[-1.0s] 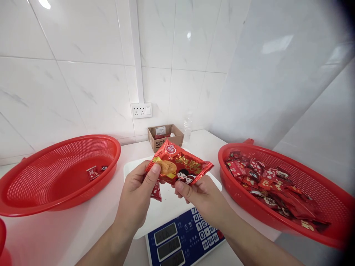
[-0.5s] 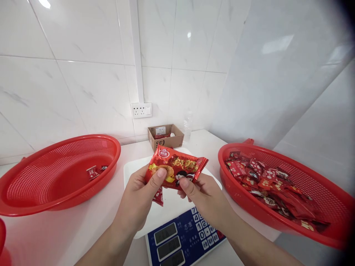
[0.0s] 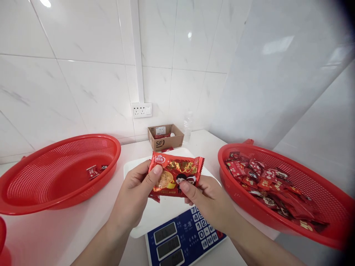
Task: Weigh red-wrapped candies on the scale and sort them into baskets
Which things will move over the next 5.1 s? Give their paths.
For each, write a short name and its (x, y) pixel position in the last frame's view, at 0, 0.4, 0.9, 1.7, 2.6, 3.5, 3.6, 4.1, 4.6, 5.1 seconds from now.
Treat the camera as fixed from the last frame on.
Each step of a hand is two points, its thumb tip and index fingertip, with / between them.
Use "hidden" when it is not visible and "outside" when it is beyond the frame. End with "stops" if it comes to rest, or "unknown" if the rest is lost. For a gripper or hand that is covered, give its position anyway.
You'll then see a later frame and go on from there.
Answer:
large red and gold snack packet: (175, 175) (174, 175) (169, 176) (166, 173) (175, 157) (174, 161) stops
small red candy packet with white dots: (155, 197) (155, 197) (156, 200) (151, 199) (144, 169) (164, 188) (168, 188) hidden (175, 183) (171, 197)
left hand: (161, 163)/(168, 164) (164, 165)/(170, 162) (173, 171)/(177, 175) (165, 162)/(171, 170) (152, 155)/(153, 150) (173, 174)/(171, 159) (172, 173)/(173, 162) (187, 204)/(187, 198) (175, 180)/(173, 180) (160, 164)/(156, 156)
right hand: (177, 179)/(176, 196) (184, 171)/(172, 174) (182, 169)/(168, 170) (175, 171)/(177, 184) (182, 158)/(184, 169) (168, 189)/(178, 199) (170, 188)/(180, 201) (175, 190)/(186, 208) (177, 183)/(182, 197) (176, 196)/(168, 190)

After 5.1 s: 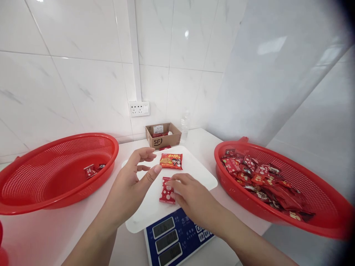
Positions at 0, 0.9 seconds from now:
small red candy packet with white dots: (169, 191) (169, 179)
right hand: (174, 192)/(166, 186) (247, 193)/(240, 187)

